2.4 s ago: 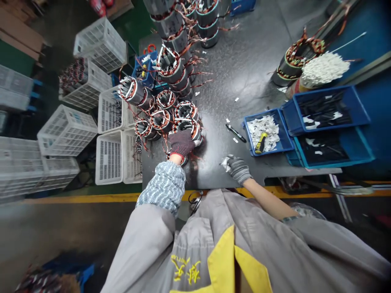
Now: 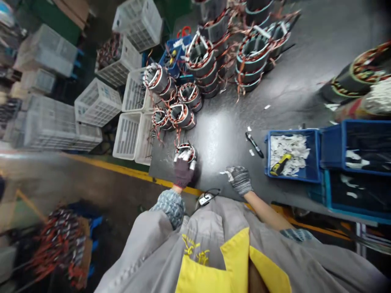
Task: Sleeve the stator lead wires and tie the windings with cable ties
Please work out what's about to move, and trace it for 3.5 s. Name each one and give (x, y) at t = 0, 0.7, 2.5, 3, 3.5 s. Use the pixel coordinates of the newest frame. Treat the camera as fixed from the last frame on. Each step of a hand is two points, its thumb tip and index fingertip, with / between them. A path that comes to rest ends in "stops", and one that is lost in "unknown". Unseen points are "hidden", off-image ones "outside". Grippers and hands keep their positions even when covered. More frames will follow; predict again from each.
copper-wound stator: (186, 155) (223, 130) hidden hidden hidden
blue bin of black sleeves: (367, 148) (367, 148) outside (331, 116) (389, 134)
left hand: (191, 162)/(190, 154) (224, 134)/(219, 134) (329, 158)/(340, 146) (297, 145)/(292, 141) (332, 160)/(336, 151)
right hand: (229, 175)/(224, 170) (225, 174)/(219, 169) outside/(379, 175) outside (377, 193)/(353, 183)

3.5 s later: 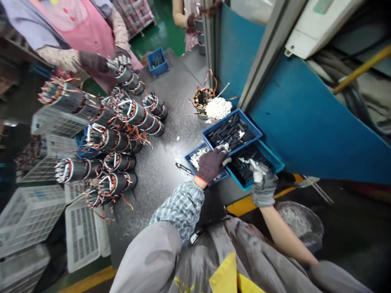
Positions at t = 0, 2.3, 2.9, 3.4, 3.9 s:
copper-wound stator: hidden (156, 203) (163, 212) (165, 213) (165, 216)
blue bin of black sleeves: (232, 133) (228, 141) stops
left hand: (226, 160)/(226, 152) (163, 215)/(161, 202) (172, 220)/(176, 212) (169, 227)/(169, 215) (159, 208)/(161, 203)
right hand: (255, 169)/(249, 166) (186, 191)/(190, 187) (179, 209)/(169, 207) (163, 210)/(168, 204) (154, 210)/(155, 202)

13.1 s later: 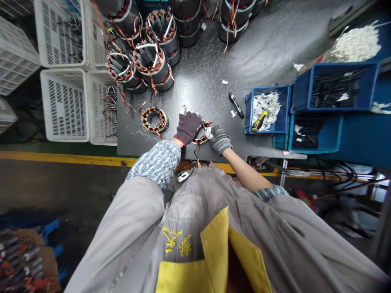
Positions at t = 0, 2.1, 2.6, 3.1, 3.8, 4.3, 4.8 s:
left hand: (197, 125)/(201, 124) (209, 122)/(209, 119) (205, 123)/(206, 125) (213, 133)/(209, 137) (201, 127)/(203, 123) (200, 127)/(199, 126) (208, 142)/(204, 137)

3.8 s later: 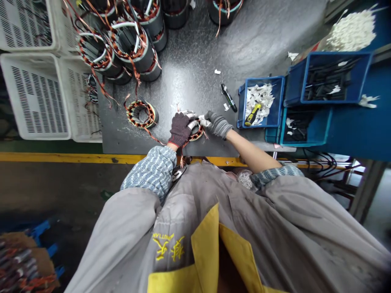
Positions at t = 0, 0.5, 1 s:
left hand: (193, 122)/(195, 118) (192, 122)/(191, 121) (200, 139)/(197, 133)

